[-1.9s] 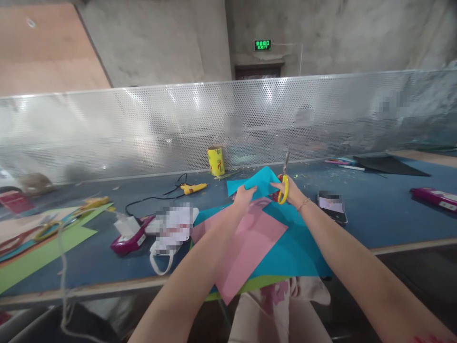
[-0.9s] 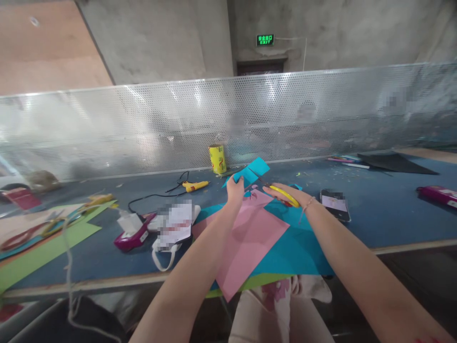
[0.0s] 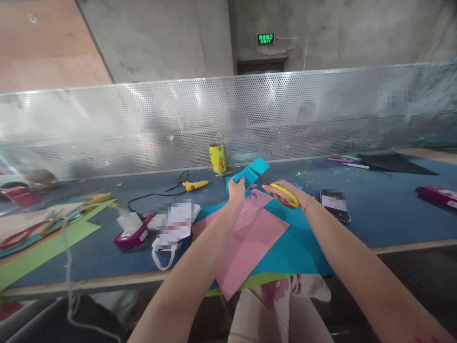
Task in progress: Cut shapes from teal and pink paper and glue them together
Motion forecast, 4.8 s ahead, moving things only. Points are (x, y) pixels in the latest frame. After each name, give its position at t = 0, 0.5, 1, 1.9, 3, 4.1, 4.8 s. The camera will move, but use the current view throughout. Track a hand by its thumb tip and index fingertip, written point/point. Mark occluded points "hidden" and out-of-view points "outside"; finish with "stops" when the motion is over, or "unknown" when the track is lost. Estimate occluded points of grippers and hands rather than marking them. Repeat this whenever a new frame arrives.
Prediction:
red and yellow scissors: (278, 192) (277, 190) (278, 190) (278, 189) (279, 190) (295, 188) (264, 196)
teal paper sheet with cut edges: (249, 173) (255, 174) (255, 173) (256, 172) (259, 173) (276, 183) (276, 183)
small teal paper rectangle: hidden hidden hidden hidden hidden (252, 186) (261, 210)
left hand: (247, 178)/(249, 175) (251, 177)/(252, 176) (253, 178)/(252, 173) (251, 179)/(253, 170) (257, 182)/(256, 173) (249, 184)/(249, 180) (259, 203)/(256, 200)
right hand: (264, 190)/(272, 197) (264, 181)/(270, 194) (265, 181)/(271, 194) (266, 179)/(269, 193) (266, 181)/(274, 194) (280, 181)/(287, 190) (263, 196)/(264, 191)

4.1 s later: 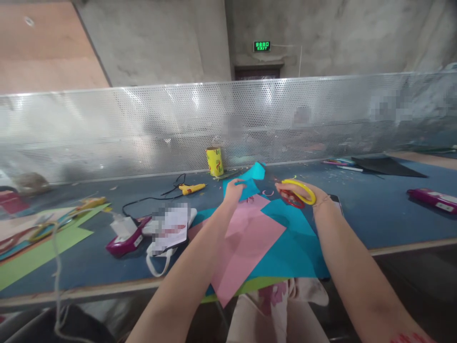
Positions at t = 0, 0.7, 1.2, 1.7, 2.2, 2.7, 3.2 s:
red and yellow scissors: (291, 191) (261, 199) (263, 200) (264, 198) (276, 195) (280, 194) (284, 189)
teal paper sheet with cut edges: (252, 174) (252, 174) (252, 174) (252, 174) (267, 189) stops
small teal paper rectangle: (248, 190) (258, 213) (255, 215) (260, 212) (260, 212) hidden hidden
left hand: (246, 187)/(246, 183) (256, 206)/(253, 203) (252, 208)/(250, 204) (246, 201)/(249, 195) (250, 195)/(251, 191) (255, 194)/(253, 193) (253, 178)/(252, 180)
right hand: (276, 184)/(284, 193) (260, 199)/(261, 194) (261, 200)/(263, 196) (262, 200)/(265, 195) (275, 198)/(275, 190) (276, 195)/(279, 188) (277, 182)/(278, 183)

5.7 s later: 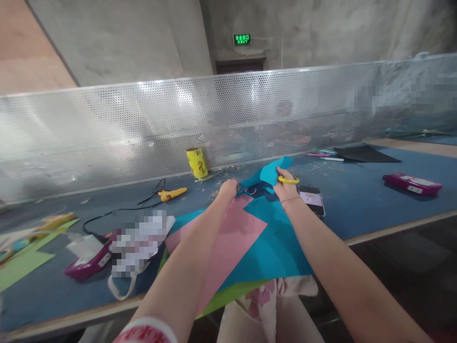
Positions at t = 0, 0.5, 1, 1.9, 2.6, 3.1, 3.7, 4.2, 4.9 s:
red and yellow scissors: (286, 179) (280, 178) (275, 177) (268, 186) (259, 194) (255, 189) (285, 179) (276, 180) (257, 190)
teal paper sheet with cut edges: (270, 173) (266, 181) (262, 187) (276, 187) (276, 187) (276, 187) (267, 192) (264, 191) (277, 189)
small teal paper rectangle: hidden (217, 190) (228, 190) (242, 208) (243, 212) (242, 209) (241, 212) (240, 210) (241, 198)
left hand: (235, 192)/(237, 194) (213, 182)/(214, 183) (227, 184)/(228, 185) (244, 199)/(245, 202) (244, 201)/(247, 203) (241, 200)/(243, 201) (241, 200)/(242, 203) (237, 198)/(238, 201) (234, 188)/(238, 187)

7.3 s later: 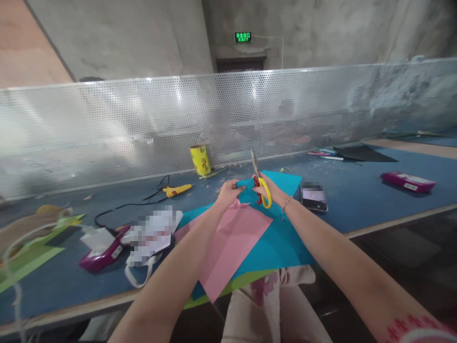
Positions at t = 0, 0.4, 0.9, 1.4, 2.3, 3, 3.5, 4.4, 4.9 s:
red and yellow scissors: (261, 185) (262, 184) (264, 184) (263, 185) (262, 186) (263, 184) (263, 201) stops
small teal paper rectangle: (247, 191) (245, 188) (247, 189) (247, 189) (246, 190) (242, 189) (240, 189) (242, 193) (257, 214)
smartphone: (314, 196) (314, 196) (314, 196) (314, 196) (314, 196) (314, 196) (314, 196) (276, 178) (283, 181)
left hand: (246, 189)/(243, 190) (246, 188)/(243, 189) (247, 188)/(245, 186) (247, 185)/(244, 184) (244, 188)/(242, 186) (238, 183)/(237, 184) (237, 182)/(236, 183) (238, 179)/(238, 184) (253, 196)/(253, 192)
right hand: (254, 189)/(253, 180) (254, 187)/(254, 177) (254, 184)/(256, 177) (253, 187)/(254, 178) (252, 189)/(253, 179) (259, 191)/(264, 188) (282, 188)/(294, 177) (281, 197)/(284, 180) (342, 147)/(334, 143)

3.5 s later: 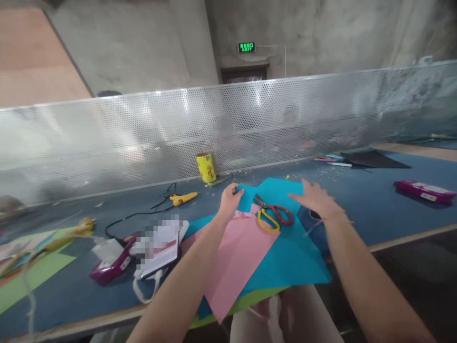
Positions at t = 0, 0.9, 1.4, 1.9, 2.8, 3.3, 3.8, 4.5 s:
small teal paper rectangle: (246, 198) (248, 203) (263, 224) stops
smartphone: (315, 213) (283, 188) (289, 190) stops
left hand: (243, 191)/(242, 193) (244, 190)/(244, 194) (259, 206)/(259, 201) (310, 197)/(313, 181) (297, 242)/(307, 242) unknown
right hand: (289, 197)/(300, 186) (287, 206)/(290, 188) (351, 158)/(342, 154) (331, 142)/(325, 133) (241, 196)/(241, 197) (250, 217)/(249, 222) (249, 214)/(249, 217) (276, 210)/(276, 208)

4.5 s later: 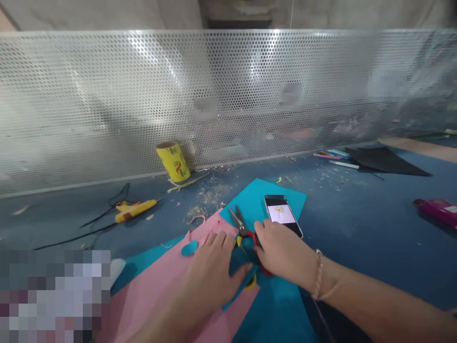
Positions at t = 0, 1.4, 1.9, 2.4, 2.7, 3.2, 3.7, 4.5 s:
red and yellow scissors: (247, 243) (248, 259) (248, 260) (252, 250) (256, 255) (261, 251) (263, 251) (267, 253)
small teal paper rectangle: (241, 269) (221, 230) (222, 228) (214, 227) (210, 227) (224, 240) stops
left hand: (244, 260)/(237, 249) (219, 226)/(217, 224) (221, 224)/(217, 219) unknown
right hand: (259, 243)/(260, 239) (253, 269)/(245, 243) (264, 274)/(245, 251) (256, 260)/(242, 230) (254, 266)/(242, 243) (248, 260)/(248, 243) (250, 257)/(251, 245) (250, 255)/(247, 244)

